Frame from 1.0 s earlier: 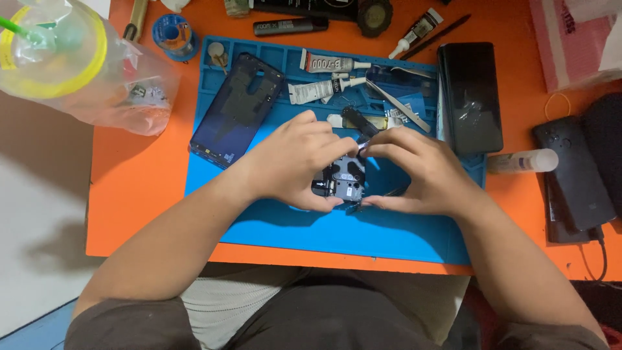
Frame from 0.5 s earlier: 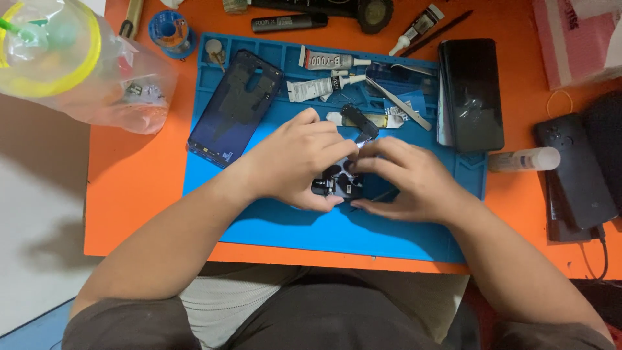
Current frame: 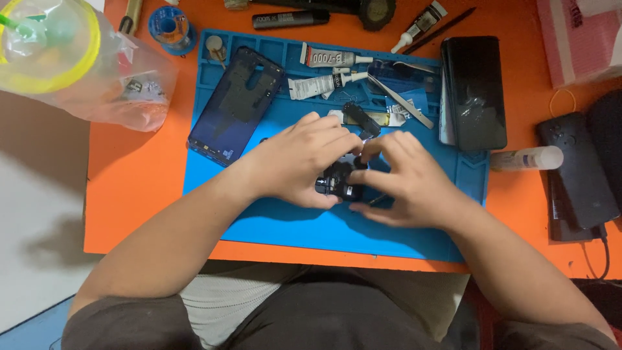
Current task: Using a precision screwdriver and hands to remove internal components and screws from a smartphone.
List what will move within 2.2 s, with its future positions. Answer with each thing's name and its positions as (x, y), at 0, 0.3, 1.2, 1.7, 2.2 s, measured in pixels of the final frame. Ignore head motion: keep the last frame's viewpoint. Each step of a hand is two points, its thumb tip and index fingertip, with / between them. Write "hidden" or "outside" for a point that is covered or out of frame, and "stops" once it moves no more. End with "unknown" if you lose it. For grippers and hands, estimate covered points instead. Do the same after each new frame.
opened smartphone with exposed internals: (341, 178) (337, 175) (336, 172) (336, 172) (343, 164)
left hand: (338, 199)/(359, 146) (334, 199)/(358, 149) (337, 198)/(352, 144) (336, 199)/(354, 143) (342, 184)/(348, 123)
right hand: (351, 202)/(348, 178) (334, 213)/(342, 191) (330, 205)/(326, 191) (328, 203)/(332, 194) (372, 212)/(391, 172)

